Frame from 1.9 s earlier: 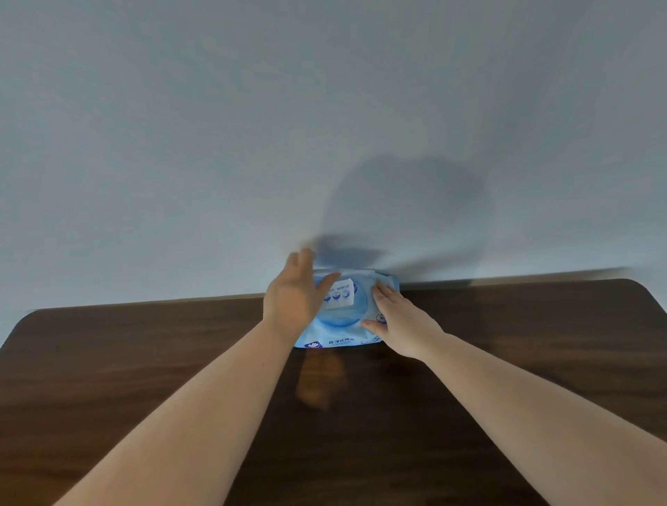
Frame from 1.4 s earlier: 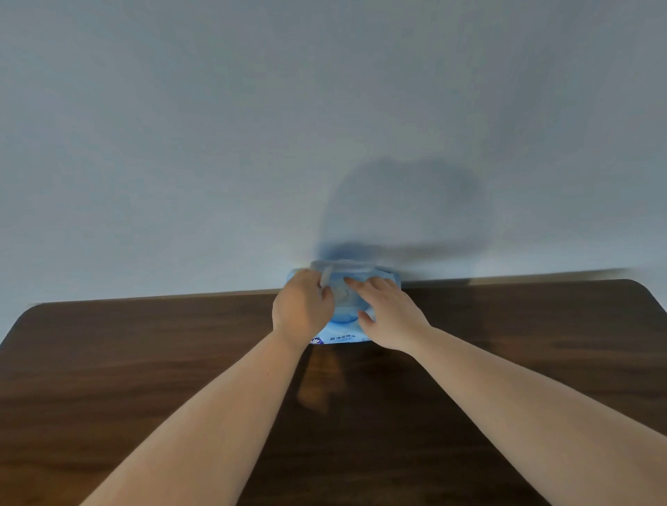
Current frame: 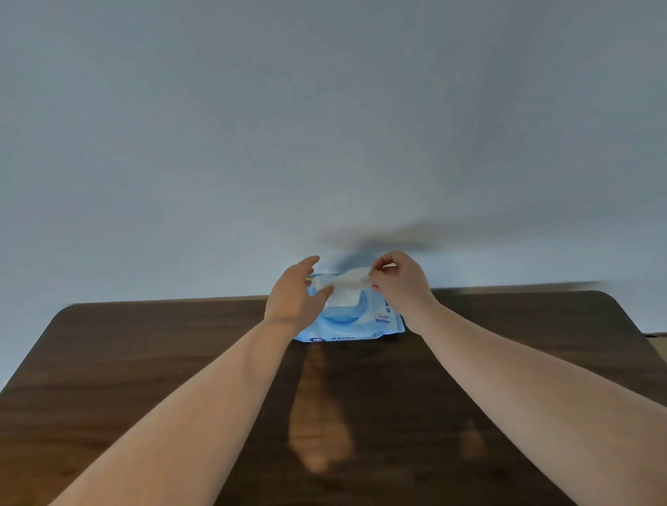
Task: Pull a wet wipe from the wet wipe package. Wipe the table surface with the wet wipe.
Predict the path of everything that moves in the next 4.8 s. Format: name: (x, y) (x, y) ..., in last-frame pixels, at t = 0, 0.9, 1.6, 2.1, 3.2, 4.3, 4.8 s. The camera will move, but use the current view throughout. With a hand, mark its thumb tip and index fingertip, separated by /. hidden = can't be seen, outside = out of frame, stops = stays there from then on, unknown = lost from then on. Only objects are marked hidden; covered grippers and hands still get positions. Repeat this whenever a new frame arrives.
white wet wipe: (346, 285) (209, 322) (203, 409) (115, 393) (330, 381) (607, 384) (416, 388)
left hand: (332, 285)/(318, 256) (176, 329)/(185, 323) (129, 448)/(111, 408) (89, 493)/(22, 472) (273, 424)/(242, 378) (517, 438)/(486, 369) (343, 430)/(311, 377)
right hand: (371, 272)/(371, 268) (231, 296)/(217, 290) (176, 420)/(207, 380) (87, 416)/(114, 373) (307, 393)/(324, 355) (577, 382)/(602, 363) (395, 399)/(409, 361)

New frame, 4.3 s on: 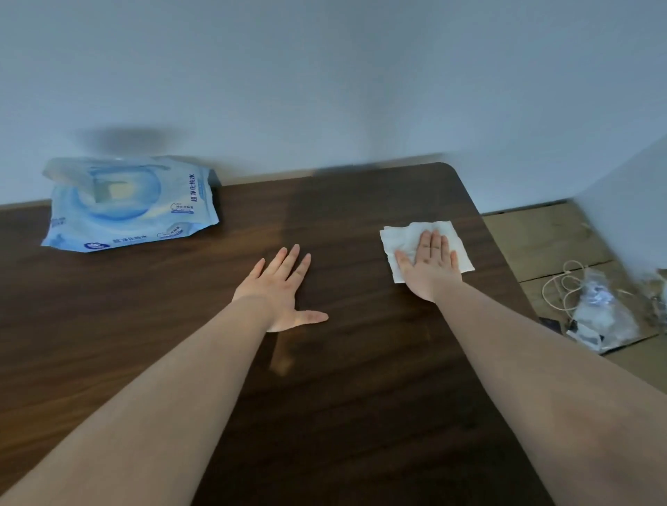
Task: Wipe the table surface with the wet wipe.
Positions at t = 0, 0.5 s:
white wet wipe: (425, 249) (226, 282)
left hand: (327, 312)/(310, 252) (111, 341)/(70, 290)
right hand: (398, 251)/(426, 231) (196, 298)/(223, 256)

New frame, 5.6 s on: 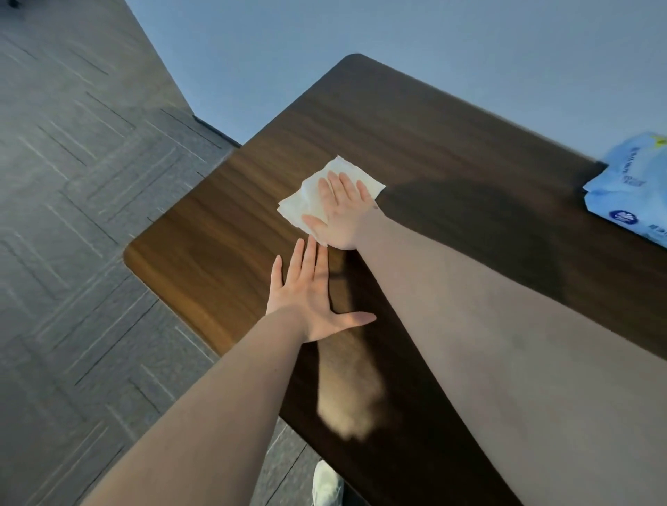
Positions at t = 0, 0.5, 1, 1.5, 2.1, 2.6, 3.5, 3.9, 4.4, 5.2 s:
white wet wipe: (329, 198) (367, 222) (609, 361) outside outside outside (318, 207) (301, 218) (414, 310) outside
left hand: (376, 313)/(326, 236) (380, 316)/(329, 240) (520, 387)/(496, 310) outside outside (589, 418)/(558, 338) (328, 328)/(268, 251) (331, 332)/(274, 252) (343, 338)/(314, 265) outside
right hand: (307, 213)/(323, 179) (344, 235)/(362, 199) (570, 358)/(609, 325) outside outside (663, 433)/outside (292, 222)/(313, 185) (278, 234)/(296, 195) (385, 321)/(415, 279) outside

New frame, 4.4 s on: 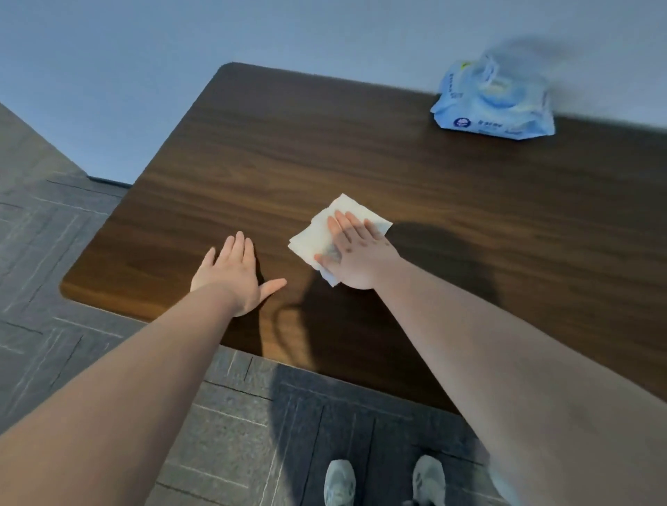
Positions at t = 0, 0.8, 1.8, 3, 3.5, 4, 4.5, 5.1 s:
white wet wipe: (339, 237) outside (649, 310) (208, 242) (317, 273) (571, 313) outside outside
left hand: (290, 274)/(246, 233) (621, 342)/(596, 272) (514, 306)/(485, 248) (232, 309)/(169, 262) (249, 305)/(217, 263) (480, 324)/(453, 260) (644, 363)/(620, 289) (612, 348)/(591, 284)
right hand: (319, 252)/(331, 214) outside (614, 306)/(651, 285) (184, 265)/(198, 224) (295, 292)/(308, 247) (540, 318)/(568, 286) outside outside

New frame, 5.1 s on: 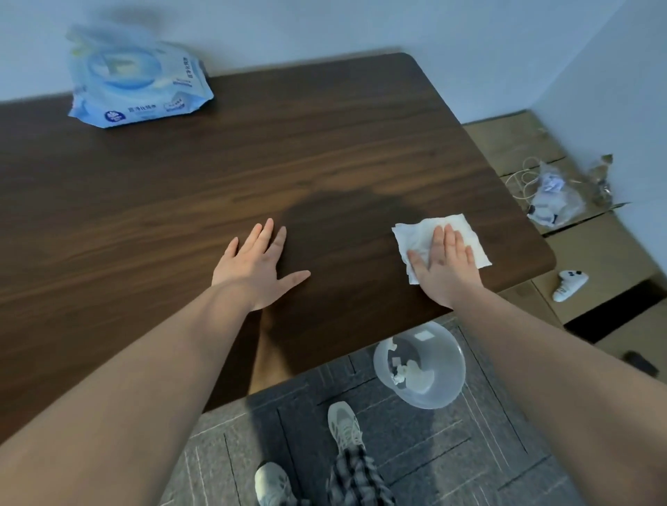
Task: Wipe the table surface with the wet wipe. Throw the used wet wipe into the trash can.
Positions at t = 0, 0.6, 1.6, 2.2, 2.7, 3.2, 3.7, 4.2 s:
white wet wipe: (440, 246) (123, 344) (69, 392) (383, 287) (457, 239) (537, 256) (516, 339) (452, 350)
left hand: (309, 269)/(285, 222) outside outside (284, 331)/(272, 263) (421, 266)/(407, 217) (518, 258)/(508, 217) (553, 280)/(545, 239) (548, 280)/(547, 241)
right hand: (410, 251)/(439, 227) (90, 379)/(116, 313) (41, 438)/(57, 360) (352, 303)/(381, 261) (432, 244)/(456, 217) (538, 261)/(552, 243) (514, 348)/(516, 332) (465, 356)/(466, 341)

